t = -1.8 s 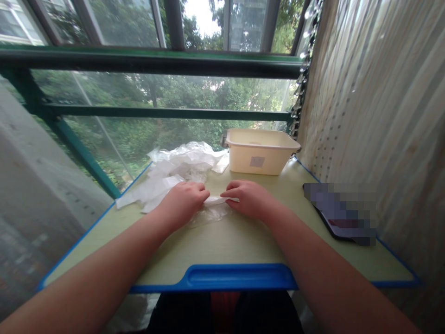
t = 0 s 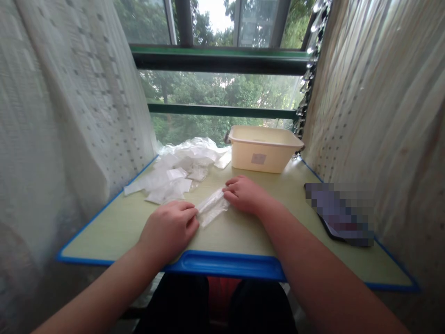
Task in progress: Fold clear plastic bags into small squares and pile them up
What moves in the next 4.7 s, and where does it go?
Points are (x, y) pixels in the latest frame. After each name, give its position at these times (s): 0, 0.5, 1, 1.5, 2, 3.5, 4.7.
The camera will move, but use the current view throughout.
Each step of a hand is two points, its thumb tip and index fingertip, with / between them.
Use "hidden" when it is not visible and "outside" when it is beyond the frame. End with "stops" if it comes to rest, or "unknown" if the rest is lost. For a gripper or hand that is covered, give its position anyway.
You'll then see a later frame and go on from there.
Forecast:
left hand: (197, 216)/(197, 216) (206, 211)/(197, 210) (196, 212)/(199, 208) (190, 204)/(198, 204) (199, 214)/(204, 210) (212, 233)/(216, 200) (181, 247)/(190, 212)
right hand: (224, 192)/(223, 197) (222, 197)/(225, 194) (223, 206)/(220, 202) (223, 199)/(222, 203) (225, 206)/(222, 209) (199, 211)/(212, 192) (227, 205)/(233, 189)

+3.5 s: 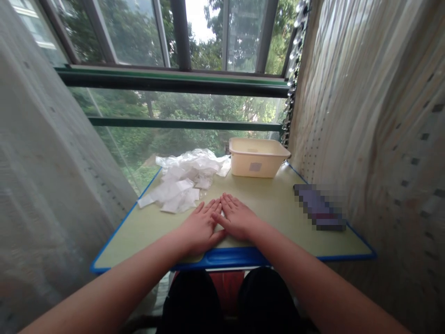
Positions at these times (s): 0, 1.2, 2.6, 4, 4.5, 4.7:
clear plastic bag: (220, 212) (219, 214) (215, 216) (230, 210) (228, 214) (227, 213)
left hand: (228, 233)/(226, 205) (205, 246)/(206, 217) (193, 231)/(197, 212) (232, 195)/(233, 202) (231, 194)/(231, 201) (231, 193)/(231, 199)
right hand: (215, 215)/(221, 199) (236, 208)/(237, 194) (227, 215)/(225, 208) (231, 188)/(230, 191) (233, 193)/(224, 190) (233, 198)/(223, 192)

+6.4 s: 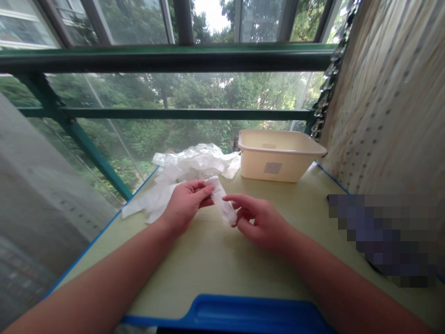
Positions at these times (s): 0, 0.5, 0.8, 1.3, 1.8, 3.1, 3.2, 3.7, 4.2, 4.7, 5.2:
clear plastic bag: (222, 201) (219, 200) (221, 197) (223, 195) (232, 197) (231, 205) (231, 209) (233, 204) stops
left hand: (215, 186)/(218, 186) (219, 191)/(220, 189) (221, 190)/(223, 189) (222, 188)/(223, 187) (227, 205)/(234, 195) (238, 217)/(240, 218) (237, 223)/(240, 221) (234, 211)/(239, 207) (239, 211)/(243, 203) (238, 208)/(240, 209) (231, 202)/(228, 202)
right hand: (239, 223)/(222, 201) (227, 220)/(221, 218) (225, 213)/(226, 215) (227, 203)/(232, 198) (230, 206)/(232, 200) (238, 205)/(240, 194) (244, 216)/(241, 197) (239, 205)/(236, 198) (237, 200)/(238, 203) (238, 202)/(236, 200) (239, 196)/(238, 191)

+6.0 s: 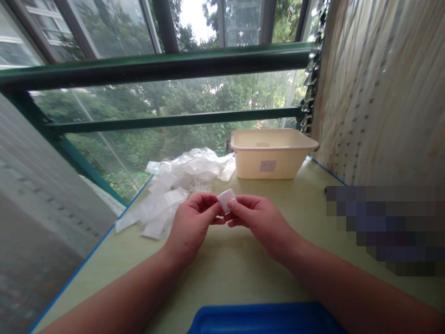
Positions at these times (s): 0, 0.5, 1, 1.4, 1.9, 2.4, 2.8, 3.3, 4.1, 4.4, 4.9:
clear plastic bag: (227, 201) (228, 203) (228, 211) (228, 209) (229, 212) (227, 215) (227, 214) (232, 231) (231, 233) hidden hidden
left hand: (226, 202)/(222, 202) (228, 207)/(224, 208) (228, 210)/(229, 213) (231, 210)/(229, 212) (228, 209)/(227, 214) (227, 210)/(227, 215) (228, 212)/(226, 215) (226, 227)/(229, 225) (224, 233)/(229, 235) (226, 235)/(228, 239) (230, 253)/(240, 246)
right hand: (229, 201)/(221, 206) (229, 202)/(222, 209) (228, 209)/(227, 219) (228, 217)/(227, 206) (230, 217)/(226, 213) (230, 222)/(227, 214) (227, 225)/(223, 205) (237, 223)/(234, 225) (243, 238)/(239, 235) (227, 211)/(232, 224) (225, 211)/(226, 217)

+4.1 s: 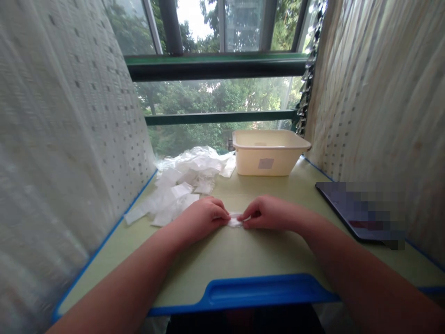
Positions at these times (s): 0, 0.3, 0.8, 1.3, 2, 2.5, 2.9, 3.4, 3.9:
clear plastic bag: (235, 221) hidden hidden hidden (233, 218) (233, 220) (229, 219) (230, 211) (229, 208)
left hand: (229, 221)/(233, 223) (230, 222)/(232, 227) (237, 234)/(244, 230) (229, 232)/(238, 228) (222, 225)/(231, 212) (220, 230)/(235, 217) (222, 226)/(229, 220) (226, 213)/(225, 211) (224, 208)/(225, 215)
right hand: (246, 224)/(242, 223) (232, 201)/(238, 211) (228, 202)/(230, 208) (229, 212)/(233, 220) (243, 225)/(236, 204) (236, 229)/(234, 214) (234, 227)/(233, 213) (236, 219)/(233, 205) (235, 208)/(231, 200)

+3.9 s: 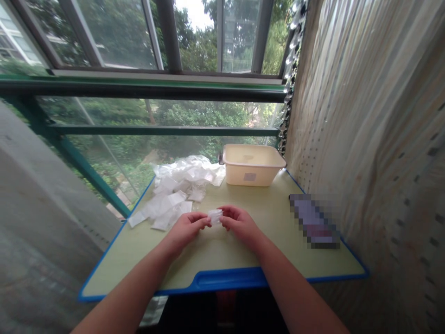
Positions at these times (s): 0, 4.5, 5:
right hand: (219, 218)/(217, 211) (244, 181)/(246, 182) (244, 184)/(246, 186)

